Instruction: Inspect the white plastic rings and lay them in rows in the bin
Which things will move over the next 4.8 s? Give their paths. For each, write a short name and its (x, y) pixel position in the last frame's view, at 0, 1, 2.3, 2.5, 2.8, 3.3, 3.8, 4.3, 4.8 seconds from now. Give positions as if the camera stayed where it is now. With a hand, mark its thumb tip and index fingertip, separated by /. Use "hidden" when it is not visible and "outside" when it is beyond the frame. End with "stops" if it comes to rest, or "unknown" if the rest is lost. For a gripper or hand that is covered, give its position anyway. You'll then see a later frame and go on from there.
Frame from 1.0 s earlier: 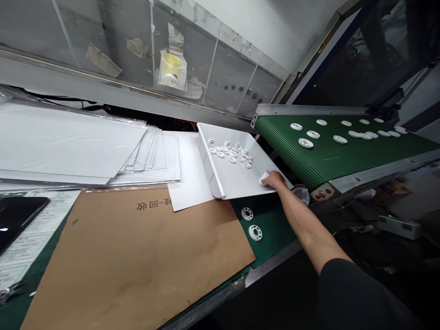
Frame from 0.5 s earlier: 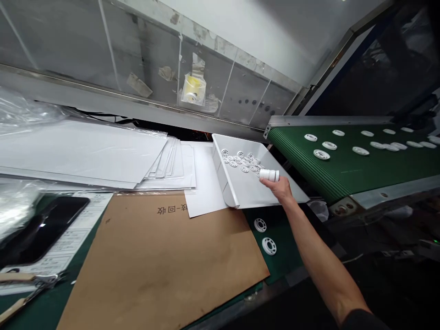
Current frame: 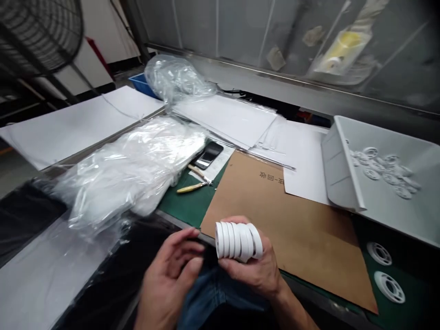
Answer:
stack of white plastic rings: (239, 241) (233, 253) (235, 254) (232, 254) (230, 255) (226, 255) stops
white plastic ring: (219, 240) (212, 255) (214, 252) (211, 253) (213, 254) (210, 253) stops
left hand: (197, 257)/(190, 232) (221, 273)/(214, 236) (229, 255)/(225, 233) (228, 254)/(224, 236) (227, 253)/(219, 231) (234, 253)/(217, 227) (246, 266)/(212, 222) (247, 273)/(206, 219) (240, 265)/(203, 220)
right hand: (218, 266)/(223, 229) (216, 277)/(222, 239) (221, 272)/(228, 230) (221, 272)/(227, 233) (218, 271)/(226, 227) (218, 272)/(224, 229) (221, 275)/(227, 227) (213, 281)/(228, 231) (211, 287)/(226, 229)

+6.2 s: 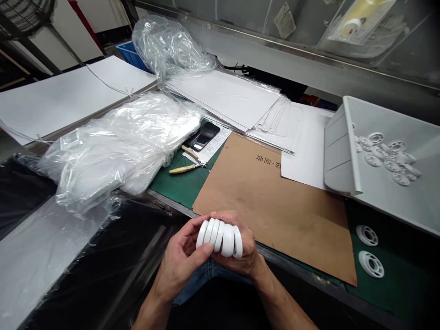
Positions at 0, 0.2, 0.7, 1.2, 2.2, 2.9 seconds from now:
stack of white plastic rings: (220, 237) (222, 236) (229, 232) (230, 228) (225, 232) (220, 238)
white plastic ring: (201, 235) (202, 237) (200, 234) (202, 235) (198, 243) (184, 234)
white plastic ring: hidden hidden (216, 228) (218, 227) (211, 231) (205, 239)
left hand: (213, 242)/(211, 219) (214, 247)/(211, 219) (197, 253)/(206, 214) (203, 251)/(205, 215) (203, 255)/(196, 231) (188, 242)/(189, 227)
right hand: (206, 253)/(214, 220) (207, 254)/(213, 222) (208, 247)/(218, 218) (209, 246)/(218, 216) (207, 249)/(209, 233) (203, 258)/(204, 242)

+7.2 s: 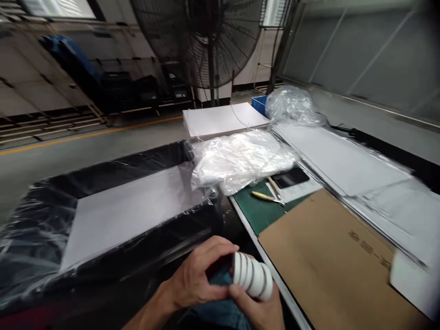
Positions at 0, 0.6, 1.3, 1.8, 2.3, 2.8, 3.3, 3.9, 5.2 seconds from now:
stack of white plastic rings: (252, 276) (257, 277) (257, 277) (261, 275) (261, 276) (258, 273) (253, 281) (253, 280) (250, 274)
white plastic ring: (236, 269) (230, 260) (234, 253) (234, 251) (231, 253) (230, 257) (236, 273) (238, 271) (233, 254)
left hand: (237, 291)/(242, 253) (235, 283)/(233, 244) (237, 274)/(234, 241) (238, 259)/(234, 249) (237, 264)/(230, 252) (232, 266)/(230, 253) (232, 288)/(242, 265) (233, 274)/(243, 259) (234, 265)/(230, 252)

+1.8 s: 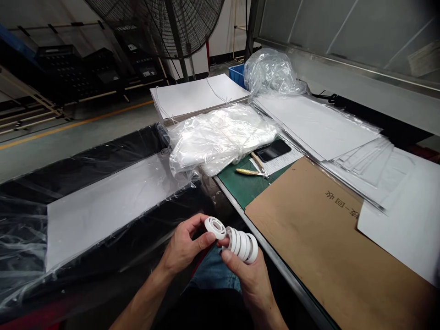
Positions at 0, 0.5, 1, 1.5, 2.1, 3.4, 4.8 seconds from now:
stack of white plastic rings: (242, 245) (242, 245) (239, 243) (235, 251) (235, 250) (232, 246) (243, 244)
white plastic ring: (215, 228) (213, 231) (212, 234) (218, 248) (220, 246) (215, 231) (217, 235)
left hand: (218, 235)/(217, 227) (219, 240)/(213, 230) (215, 243)/(212, 231) (214, 262)/(223, 240) (210, 250)/(225, 234) (217, 241)/(213, 230) (221, 252)/(221, 220)
right hand: (222, 253)/(220, 240) (223, 253)/(222, 240) (224, 246)/(220, 238) (225, 250)/(221, 244) (226, 245)/(218, 240) (227, 235)/(216, 236) (229, 244)/(226, 239)

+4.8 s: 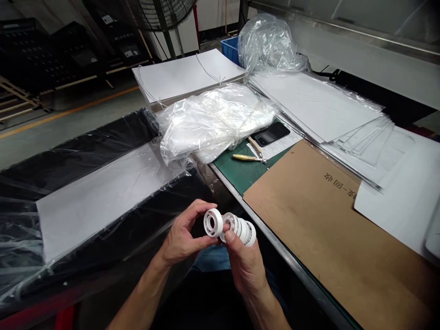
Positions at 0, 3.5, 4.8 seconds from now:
stack of white plastic rings: (240, 230) (225, 225) (240, 231)
white plastic ring: (229, 226) (215, 222) (218, 219)
left hand: (219, 239)/(217, 208) (153, 160)/(154, 157) (221, 238)/(218, 207)
right hand: (226, 231)/(222, 226) (209, 229)/(213, 220) (219, 241)/(216, 225)

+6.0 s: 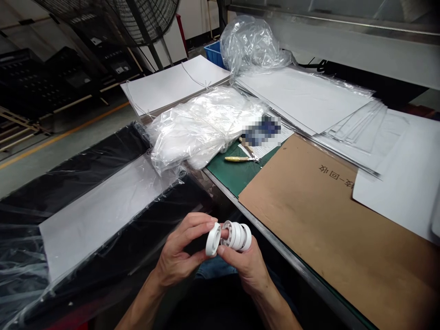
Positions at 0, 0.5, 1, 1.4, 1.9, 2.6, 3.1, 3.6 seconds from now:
white plastic ring: (213, 239) (212, 238) (206, 233) (208, 235) (215, 242) (209, 237) (214, 236) (211, 233)
left hand: (214, 253)/(215, 227) (211, 248)/(214, 228) (205, 240)/(204, 222) (207, 244)/(207, 221) (213, 246)/(216, 229) (210, 247)/(210, 222) (211, 245)/(214, 224) (215, 245)/(213, 226)
right hand: (215, 248)/(213, 232) (216, 245)/(214, 229) (217, 249)/(214, 235) (215, 252)/(214, 244) (220, 238)/(219, 231) (223, 244)/(223, 227) (222, 241)/(221, 239) (224, 233)/(219, 230)

